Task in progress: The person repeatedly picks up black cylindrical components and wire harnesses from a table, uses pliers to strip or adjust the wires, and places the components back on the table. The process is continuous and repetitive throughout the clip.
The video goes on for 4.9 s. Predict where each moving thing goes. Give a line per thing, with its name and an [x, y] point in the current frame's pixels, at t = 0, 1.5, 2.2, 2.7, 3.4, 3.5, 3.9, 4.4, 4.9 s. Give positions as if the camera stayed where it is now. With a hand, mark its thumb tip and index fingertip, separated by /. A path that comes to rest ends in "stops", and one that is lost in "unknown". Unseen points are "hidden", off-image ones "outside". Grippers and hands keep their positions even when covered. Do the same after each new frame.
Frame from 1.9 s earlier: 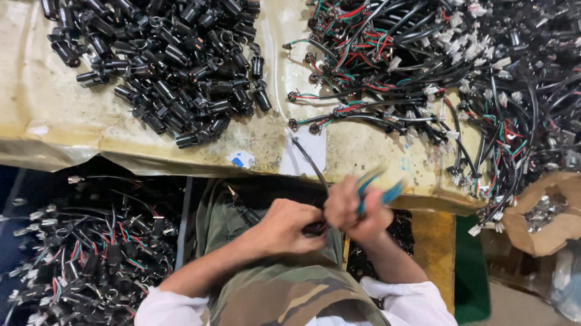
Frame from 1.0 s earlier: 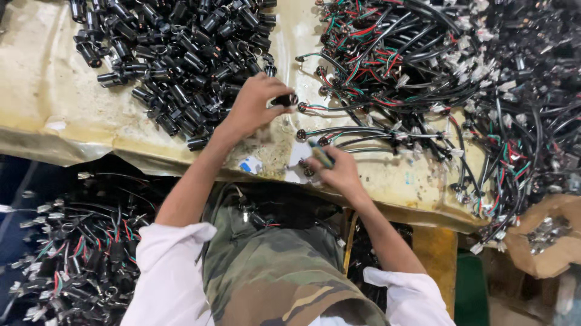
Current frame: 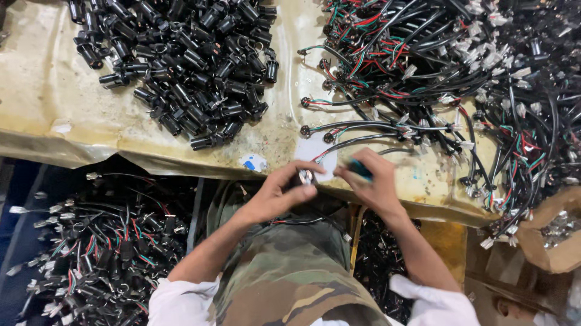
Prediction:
blue-handled pliers: [358, 168] [309, 154] [312, 148] [365, 175] [344, 215] [344, 214] [350, 202] [398, 208] [313, 134]
black cylindrical component: hidden hidden [292, 156] [298, 162] [304, 215] [305, 215] [304, 207] [314, 229] hidden
black wire harness: hidden [358, 139] [371, 141] [347, 134] [328, 163] [325, 162] [322, 156] [341, 174] hidden
left hand: [314, 190]/[320, 173] [259, 174]/[255, 159] [292, 168]/[305, 156] [303, 169]/[313, 158] [317, 229]/[317, 212] [320, 231]/[315, 220] [317, 216]/[316, 203] [323, 241]/[324, 223] [266, 192]/[266, 187]
right hand: [340, 173]/[349, 168] [307, 145]/[309, 135] [311, 159]/[312, 142] [334, 177]/[346, 169] [330, 215]/[330, 206] [336, 217]/[331, 205] [315, 207]/[330, 199] [404, 227]/[375, 221] [310, 140]/[314, 129]

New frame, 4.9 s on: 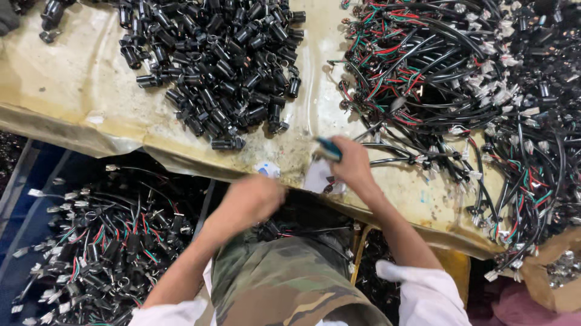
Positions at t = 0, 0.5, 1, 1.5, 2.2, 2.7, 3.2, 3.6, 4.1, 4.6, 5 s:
blue-handled pliers: [328, 149] [319, 168] [383, 186] [354, 214] [391, 232] [350, 164] [336, 163] [355, 165] [352, 207] [400, 241] [364, 190]
black cylindrical component: hidden [274, 149] [309, 174] [322, 227] [330, 238] [271, 224] hidden hidden hidden hidden hidden
black wire harness: [386, 161] [382, 161] [364, 130] [312, 172] [329, 180] [315, 236] [322, 243] hidden hidden hidden hidden
black cylindrical component: hidden hidden hidden hidden hidden hidden [272, 102] [309, 166] [314, 211] [335, 251] [286, 236]
black wire harness: [386, 147] [386, 147] [386, 147] [386, 147] [386, 147] [386, 147] [386, 147] [392, 155] [334, 163] [348, 181] [346, 246]
black wire harness: [378, 159] [378, 159] [378, 159] [378, 159] [378, 159] [378, 159] [378, 159] [378, 159] [378, 159] [378, 159] [391, 181]
left hand: [278, 199]/[279, 194] [295, 145]/[274, 135] [324, 188]/[320, 165] [333, 237]/[338, 224] [341, 255]/[335, 239] [275, 226]/[281, 219] [284, 107]/[274, 90] [325, 177]/[315, 156] [328, 227]/[324, 215] [350, 260]/[338, 247] [290, 248]/[300, 234]
right hand: [324, 153]/[329, 143] [321, 173]/[327, 164] [349, 186]/[363, 177] [337, 227]/[336, 215] [394, 249]/[371, 243] [346, 161]/[345, 150] [338, 173]/[343, 155] [346, 169]/[348, 158] [326, 206]/[333, 198] [406, 256]/[375, 248] [345, 201]/[351, 185]

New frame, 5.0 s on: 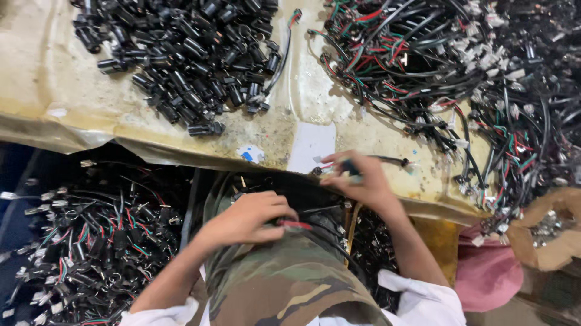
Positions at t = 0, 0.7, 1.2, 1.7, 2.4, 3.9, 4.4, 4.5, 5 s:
blue-handled pliers: [350, 168] [320, 154] [325, 167] [339, 194] [369, 186] [306, 142] [307, 150] [310, 147] [329, 171]
black cylindrical component: [253, 95] [255, 96] [265, 140] [303, 201] [310, 221] hidden hidden hidden hidden
black wire harness: [377, 158] [368, 148] [371, 153] [291, 151] [292, 160] hidden hidden hidden hidden
black cylindrical component: [271, 63] [271, 63] [271, 63] [271, 63] [271, 63] [275, 83] [284, 139] [284, 147] [293, 180]
black wire harness: [283, 60] [283, 60] [283, 60] [283, 60] [283, 60] [359, 115] [351, 120] [353, 120] [312, 128]
left hand: [277, 233]/[287, 218] [268, 105]/[258, 89] [289, 147]/[273, 128] [313, 214]/[306, 200] [320, 239]/[322, 223] [284, 95]/[278, 78] [296, 154]/[288, 133] [294, 160]/[289, 142] [308, 194]/[300, 184]
right hand: [330, 181]/[336, 164] [317, 162]/[324, 146] [322, 170]/[330, 160] [312, 201]/[315, 191] [374, 194]/[351, 198] [312, 154]/[311, 134] [302, 155]/[306, 142] [304, 155]/[308, 141] [304, 173]/[308, 166]

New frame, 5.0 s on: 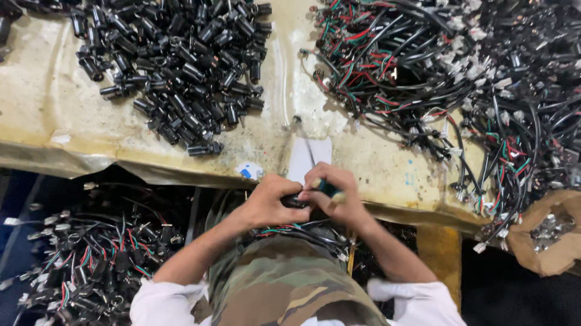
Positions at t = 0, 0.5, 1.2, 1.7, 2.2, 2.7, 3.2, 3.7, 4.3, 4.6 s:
blue-handled pliers: [327, 189] [372, 218] [291, 83] [301, 161] [315, 161] [366, 194] [327, 193] [372, 205] [352, 153] [413, 109]
black cylindrical component: [292, 200] [311, 236] hidden hidden hidden hidden hidden hidden hidden hidden
black wire harness: [309, 149] [335, 172] hidden hidden hidden hidden hidden hidden hidden hidden
black cylindrical component: [255, 71] [255, 71] [255, 71] [264, 63] [286, 152] [286, 162] [296, 201] [318, 220] hidden hidden
black wire harness: hidden hidden hidden [328, 114] [327, 118] [319, 145] [303, 157] [342, 161] hidden hidden
black wire harness: hidden hidden hidden hidden hidden hidden hidden hidden [378, 123] [384, 109]
left hand: [308, 212]/[300, 202] [330, 244]/[315, 235] [271, 214]/[278, 202] [275, 71]/[265, 59] [287, 160]/[297, 151] [297, 171]/[301, 160] [308, 212]/[308, 197] [330, 238]/[328, 225] [276, 223]/[280, 208] [246, 112]/[252, 96]
right hand: [303, 192]/[307, 186] [364, 220]/[343, 224] [297, 95]/[299, 88] [313, 166]/[303, 146] [305, 169]/[311, 158] [327, 187]/[338, 182] [304, 198]/[321, 190] [369, 215]/[351, 212] [342, 138]/[351, 137] [403, 93]/[404, 94]

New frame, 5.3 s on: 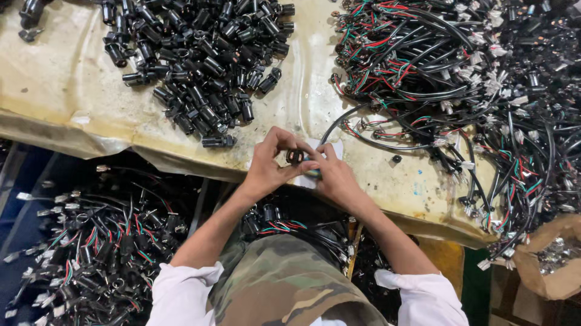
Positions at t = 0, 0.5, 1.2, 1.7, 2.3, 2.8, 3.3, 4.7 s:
blue-handled pliers: [312, 169] [347, 173] [407, 208] [412, 213] [397, 166] [462, 145] [443, 41] [466, 117]
black cylindrical component: [294, 157] [299, 185] [337, 222] [343, 230] [255, 134] [309, 100] [288, 211] hidden
black wire harness: [338, 122] [345, 142] [356, 171] [367, 175] [316, 115] [315, 67] [318, 233] hidden
pile of wire harnesses: [411, 56] [411, 56] [411, 56] [411, 56] [411, 56] [411, 56] [410, 55] [417, 89]
left hand: [315, 167]/[295, 146] [317, 194]/[317, 186] [341, 234]/[335, 220] [349, 244]/[338, 231] [261, 136]/[264, 119] [279, 106]/[288, 86] [285, 234]/[300, 215] [368, 133]/[354, 92]
right hand: [321, 178]/[308, 148] [326, 180]/[337, 173] [428, 217]/[389, 211] [425, 211]/[393, 222] [392, 164]/[402, 161] [438, 145]/[461, 141] [441, 48]/[456, 37] [455, 118]/[466, 120]

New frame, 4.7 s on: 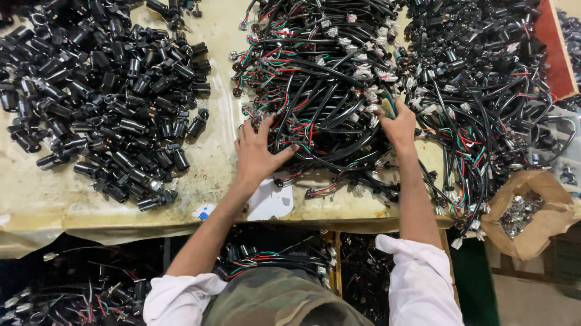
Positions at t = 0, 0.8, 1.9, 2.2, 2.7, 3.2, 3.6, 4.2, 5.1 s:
blue-handled pliers: [388, 105] [337, 181] [320, 165] [324, 159] [349, 169] [387, 144] [350, 117] [310, 90] [354, 71]
pile of wire harnesses: [322, 100] [324, 94] [316, 95] [315, 95] [318, 92] [326, 91] [310, 92] [311, 63] [313, 69]
pile of black cylindrical components: [109, 101] [109, 101] [109, 101] [109, 101] [109, 101] [109, 101] [93, 111] [107, 100] [112, 107]
left hand: [297, 150]/[271, 115] [351, 97]/[355, 75] [250, 264]/[252, 253] [214, 235]/[213, 228] [321, 166]/[333, 149] [294, 168]/[301, 157] [163, 185]/[113, 158] [202, 55]/[167, 23] [232, 103]/[224, 92]
right hand: [378, 109]/[388, 107] [330, 179]/[337, 167] [315, 161]/[320, 154] [310, 162]/[324, 149] [352, 173]/[357, 164] [389, 146]/[394, 136] [333, 111]/[340, 104] [322, 96]/[319, 79] [343, 77]/[347, 73]

